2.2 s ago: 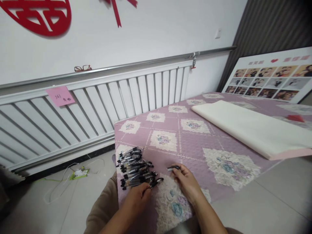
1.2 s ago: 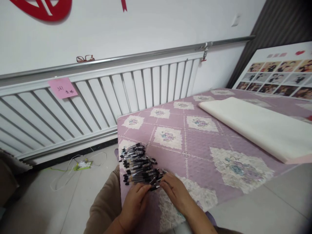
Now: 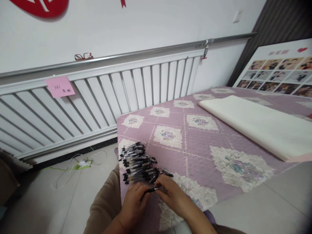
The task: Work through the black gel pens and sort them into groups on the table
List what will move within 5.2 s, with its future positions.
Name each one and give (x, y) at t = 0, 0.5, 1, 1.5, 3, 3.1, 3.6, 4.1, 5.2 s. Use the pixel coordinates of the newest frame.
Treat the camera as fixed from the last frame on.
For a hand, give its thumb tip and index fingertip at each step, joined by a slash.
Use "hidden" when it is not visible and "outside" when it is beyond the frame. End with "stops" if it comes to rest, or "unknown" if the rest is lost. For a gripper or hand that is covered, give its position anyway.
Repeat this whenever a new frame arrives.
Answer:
pile of black gel pens: (138, 164) (138, 164) (138, 164) (138, 164) (138, 164) (138, 164) (138, 164) (141, 165) (138, 157)
left hand: (148, 192)/(152, 190) (147, 192)/(152, 190) (148, 192)/(152, 190) (147, 192)/(153, 190) (145, 190)/(150, 186) (143, 189)/(148, 184) (144, 190)/(149, 186) (140, 190)/(139, 170) (139, 174)/(135, 152)
right hand: (158, 190)/(156, 189) (156, 188)/(158, 192) (154, 188)/(157, 192) (154, 188)/(157, 190) (164, 181)/(161, 177) (166, 178)/(162, 174) (171, 178)/(166, 171) (161, 197)/(156, 168) (147, 174)/(146, 157)

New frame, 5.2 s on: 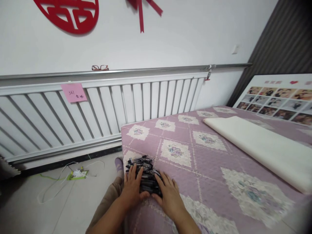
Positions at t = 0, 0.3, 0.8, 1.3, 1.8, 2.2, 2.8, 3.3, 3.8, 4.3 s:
pile of black gel pens: (145, 174) (145, 176) (146, 170) (146, 167) (146, 167) (150, 169) stops
left hand: (146, 194)/(142, 168) (140, 190)/(136, 163) (142, 171)/(140, 158) (142, 165)/(142, 155) (143, 191)/(141, 165) (142, 184)/(140, 162) (146, 186)/(143, 163) (145, 194)/(146, 174) (144, 193)/(145, 173) (142, 189)/(144, 184)
right hand: (155, 196)/(154, 175) (154, 203)/(152, 175) (152, 187)/(151, 168) (154, 177)/(152, 161) (154, 180)/(153, 162) (160, 189)/(162, 165) (162, 185)/(167, 167) (164, 190)/(164, 180) (167, 190)/(164, 184) (169, 189)/(166, 182)

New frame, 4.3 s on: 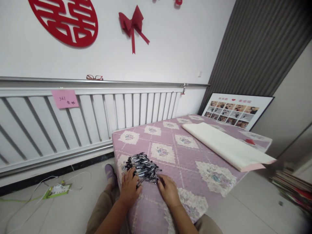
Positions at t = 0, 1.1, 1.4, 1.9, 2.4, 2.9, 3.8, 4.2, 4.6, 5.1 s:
left hand: (138, 186)/(139, 181) (136, 191)/(138, 191) (140, 192)/(143, 187) (148, 190)/(151, 189) (148, 190)/(151, 189) (147, 188)/(150, 187) (145, 187)/(149, 183) stops
right hand: (160, 181)/(158, 176) (162, 179)/(161, 178) (161, 179)/(160, 181) (160, 184)/(158, 186) (157, 185)/(155, 184) (159, 181)/(159, 183) (165, 183)/(163, 181) (161, 186)/(159, 183) stops

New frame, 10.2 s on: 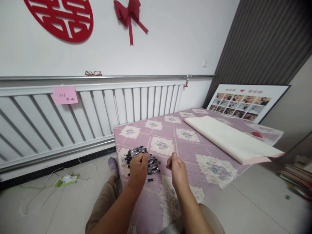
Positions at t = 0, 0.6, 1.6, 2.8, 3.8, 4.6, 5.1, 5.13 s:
left hand: (146, 153)/(144, 165) (144, 181)/(146, 178) (144, 183)/(148, 183) (143, 184)/(148, 182) (143, 185)/(147, 184) (141, 180)/(145, 178) stops
right hand: (173, 153)/(170, 166) (158, 178)/(155, 177) (155, 181)/(155, 185) (155, 182)/(154, 183) (159, 178)/(158, 180) (160, 175)/(159, 168) (159, 173)/(158, 171) (160, 173)/(159, 171)

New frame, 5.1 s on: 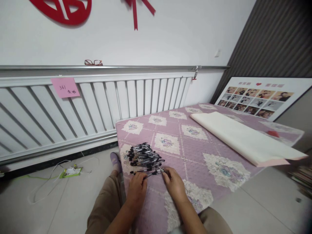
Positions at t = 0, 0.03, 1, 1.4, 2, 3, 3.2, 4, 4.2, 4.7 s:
black gel pen: (149, 174) (149, 174) (155, 178) (156, 179) (158, 181) (187, 165) stops
left hand: (145, 179)/(148, 177) (144, 179)/(148, 177) (146, 182)/(150, 180) (146, 183)/(151, 180) (149, 187)/(154, 182) (150, 183)/(153, 179) (150, 183)/(153, 180) (147, 183)/(151, 173) (147, 183)/(151, 173) (147, 182)/(151, 176)
right hand: (164, 172)/(163, 171) (164, 173)/(163, 171) (169, 176)/(166, 172) (164, 179)/(163, 176) (166, 178)/(165, 176) (198, 161)/(197, 159) (197, 160)/(195, 159) (185, 165)/(183, 163) (168, 168)/(164, 167) (166, 171)/(165, 171)

